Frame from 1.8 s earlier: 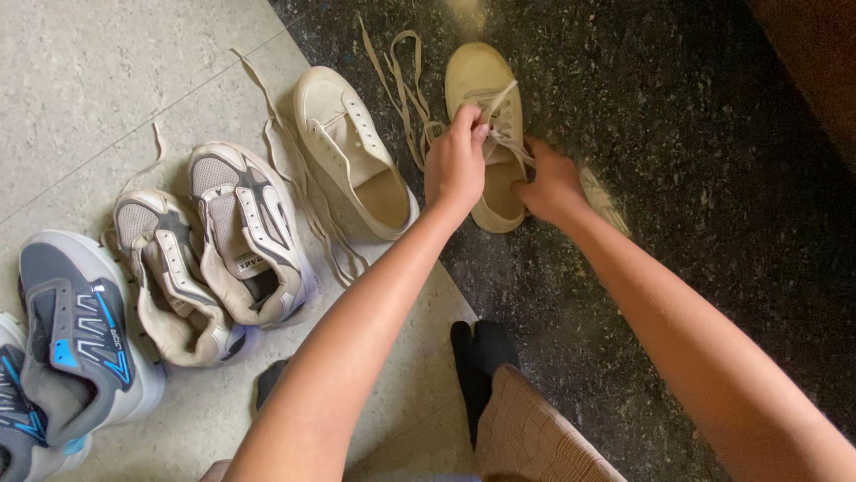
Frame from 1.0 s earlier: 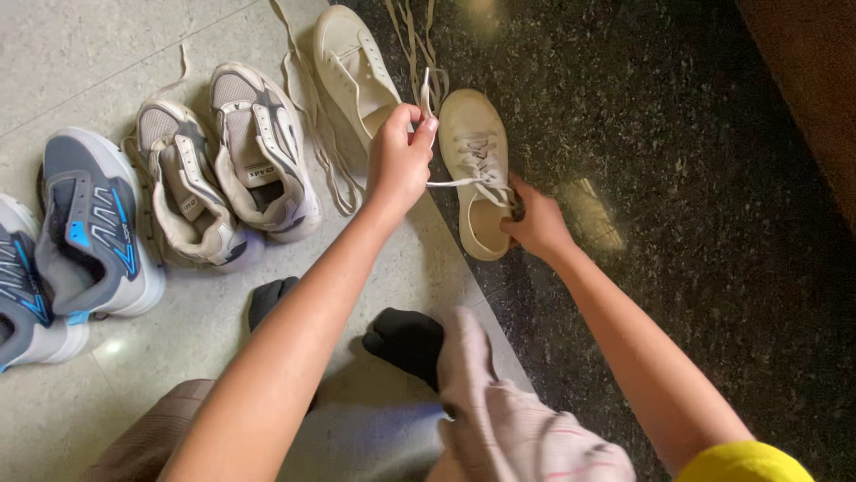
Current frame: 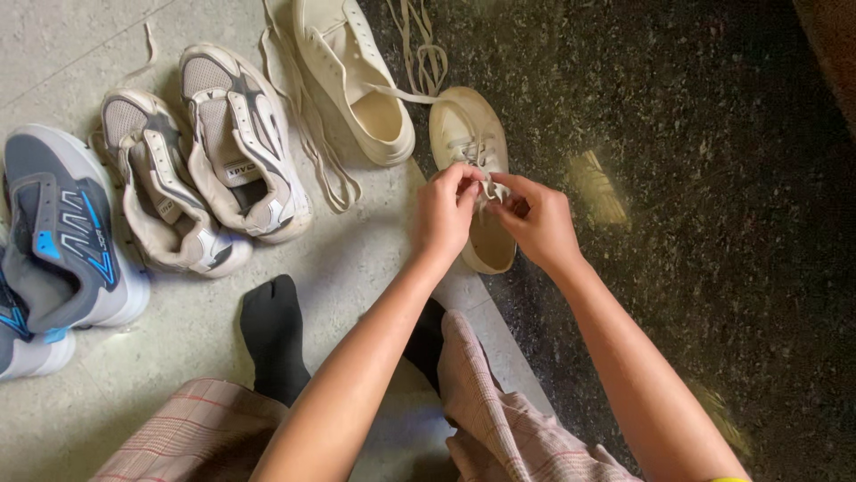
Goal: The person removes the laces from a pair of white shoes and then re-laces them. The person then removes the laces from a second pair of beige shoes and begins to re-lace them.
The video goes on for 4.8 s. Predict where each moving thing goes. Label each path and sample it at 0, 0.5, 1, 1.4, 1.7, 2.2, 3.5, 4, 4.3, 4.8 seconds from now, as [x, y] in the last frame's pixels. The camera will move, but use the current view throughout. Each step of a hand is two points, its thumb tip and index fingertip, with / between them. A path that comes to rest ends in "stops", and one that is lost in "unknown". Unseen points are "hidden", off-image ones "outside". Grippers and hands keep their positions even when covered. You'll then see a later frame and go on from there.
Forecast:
beige flat shoelace: [481, 179] [482, 163] [472, 151] [463, 160] [470, 168] [471, 175] [475, 159] [463, 162] stops
left hand: [477, 186]/[480, 178] [467, 166]/[458, 159] [462, 106]/[461, 96] [424, 156]/[426, 123] [473, 194]/[469, 188] [470, 192]/[461, 176] [461, 171]/[465, 146] [418, 127]/[415, 111] [474, 195]/[478, 183] [469, 189]/[470, 183]
right hand: [493, 209]/[495, 178] [514, 167]/[510, 181] [514, 168]/[514, 144] [484, 200]/[489, 187] [490, 194]/[493, 182] [496, 201]/[488, 181] [496, 198]/[538, 150] [474, 206]/[494, 193] [484, 201]/[492, 195] [490, 197]/[497, 200]

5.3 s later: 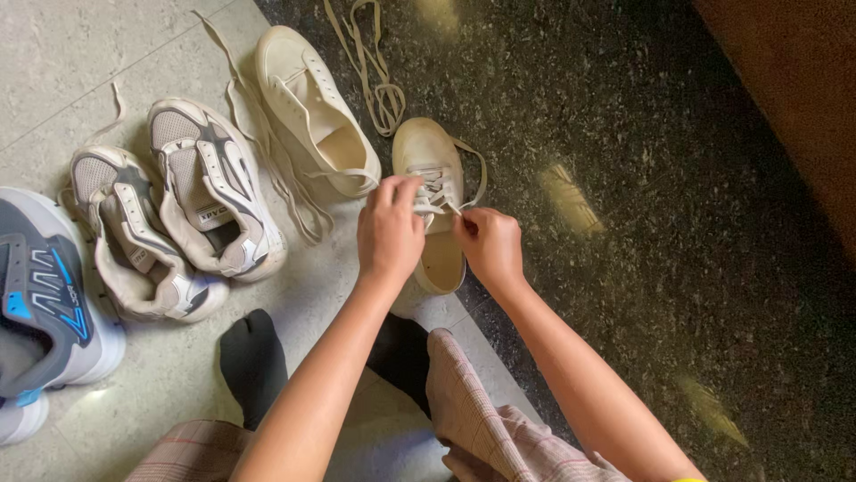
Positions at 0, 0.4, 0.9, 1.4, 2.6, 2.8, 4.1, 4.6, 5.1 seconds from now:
beige flat shoelace: [432, 191] [432, 189] [415, 197] [433, 186] [422, 193] [414, 188] [428, 190] stops
left hand: [413, 210]/[414, 186] [437, 211]/[431, 214] [369, 183]/[364, 187] [441, 212]/[442, 199] [391, 189]/[383, 192] [335, 158]/[326, 158] [412, 199]/[404, 203] [404, 201]/[397, 169] [419, 239]/[427, 199]
right hand: [457, 218]/[464, 218] [454, 229]/[463, 222] [452, 233]/[465, 223] [451, 231]/[468, 221] [456, 231]/[461, 229] [456, 229]/[464, 227] [462, 223]/[463, 208] [439, 228]/[436, 205] [436, 215]/[436, 209]

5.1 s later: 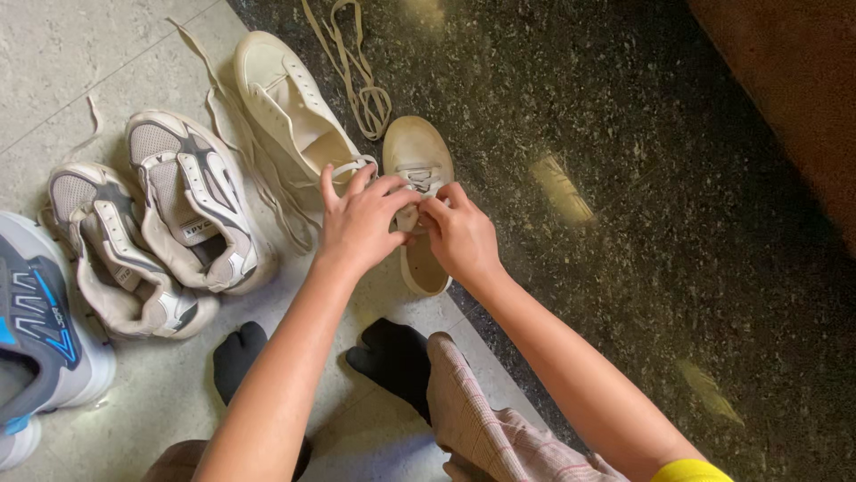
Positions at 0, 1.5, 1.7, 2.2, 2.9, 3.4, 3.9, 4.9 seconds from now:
beige flat shoelace: [419, 187] [432, 191] [432, 187] [428, 188] [437, 194] [426, 181] [434, 182] [425, 177]
left hand: [409, 242]/[415, 201] [407, 247]/[415, 201] [407, 245]/[414, 200] [408, 245]/[414, 200] [413, 245]/[416, 200] [411, 241]/[418, 199] [413, 245]/[418, 200] [423, 203]/[428, 196]
right hand: [425, 218]/[425, 211] [478, 178]/[482, 184] [463, 198]/[471, 180] [428, 222]/[427, 212] [495, 165]/[502, 156] [426, 221]/[425, 208] [459, 186]/[457, 188] [442, 227]/[465, 206]

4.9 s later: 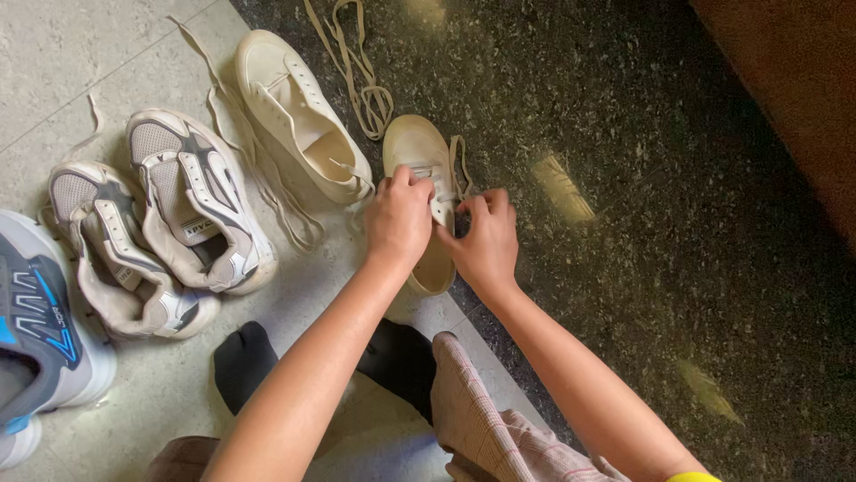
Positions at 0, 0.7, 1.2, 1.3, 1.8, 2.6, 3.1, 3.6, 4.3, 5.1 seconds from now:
left hand: [425, 203]/[429, 196] [424, 203]/[425, 192] [423, 198]/[424, 179] [420, 193]/[418, 175] [432, 215]/[430, 206] [427, 189]/[415, 192] [418, 180]/[416, 181] [395, 171]/[396, 165] [422, 184]/[426, 179] [338, 139]/[348, 135]
right hand: [443, 227]/[467, 206] [449, 218]/[457, 214] [451, 218]/[458, 215] [451, 217]/[458, 217] [443, 221]/[457, 215] [443, 223]/[456, 211] [442, 220]/[453, 206] [442, 212]/[459, 202] [445, 209]/[460, 200] [449, 209]/[461, 197]

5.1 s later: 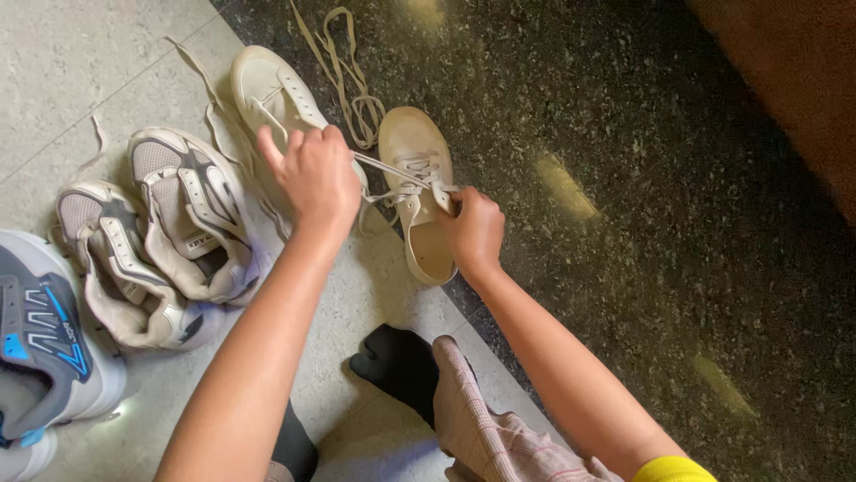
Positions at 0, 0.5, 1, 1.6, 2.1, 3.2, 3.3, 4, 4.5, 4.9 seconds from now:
beige flat shoelace: [405, 175] [420, 164] [410, 165] [409, 170] [403, 174] [407, 172] [410, 166] stops
left hand: [329, 148]/[339, 143] [428, 190]/[431, 185] [423, 188]/[427, 176] [353, 151]/[357, 155] [342, 132]/[314, 101] [396, 177]/[391, 163] [388, 173]/[374, 147] [416, 204]/[393, 182] [404, 204]/[392, 182] [405, 202]/[385, 196]
right hand: [444, 211]/[456, 198] [447, 208]/[461, 197] [449, 207]/[461, 195] [451, 207]/[464, 195] [448, 210]/[461, 194] [418, 200]/[419, 191] [423, 182]/[418, 173] [430, 193]/[424, 180] [416, 202]/[410, 186] [420, 188]/[425, 183]

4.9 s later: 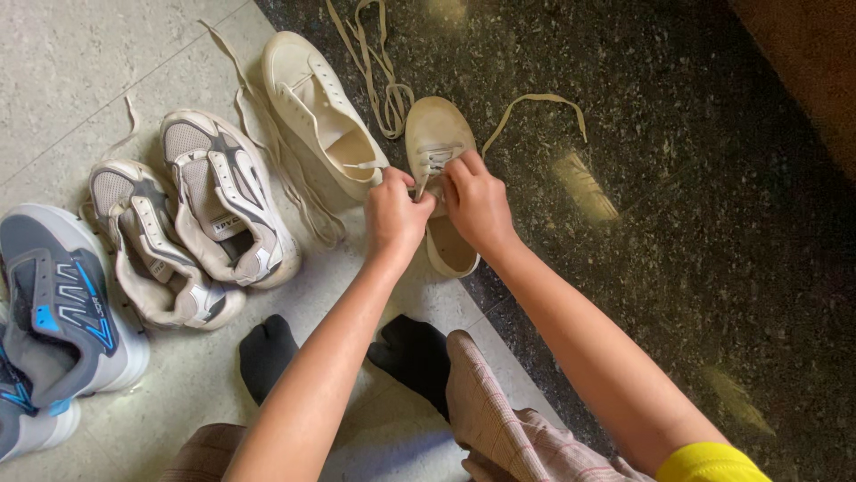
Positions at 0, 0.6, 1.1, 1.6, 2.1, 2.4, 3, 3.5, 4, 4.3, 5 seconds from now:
left hand: [427, 192]/[408, 186] [433, 194]/[422, 196] [426, 189]/[414, 191] [428, 192]/[417, 195] [433, 191]/[419, 193] [422, 189]/[413, 193] [424, 192]/[412, 193] [438, 181]/[437, 167] [391, 104]/[381, 103] [266, 15]/[246, 21] [441, 178]/[446, 169]
right hand: [445, 178]/[449, 173] [467, 177]/[469, 163] [462, 163]/[472, 156] [477, 162]/[482, 152] [439, 190]/[443, 180] [472, 158]/[479, 155] [535, 119]/[547, 119] [457, 198]/[475, 180] [454, 211]/[473, 191] [453, 210]/[473, 191] [458, 194]/[468, 189]

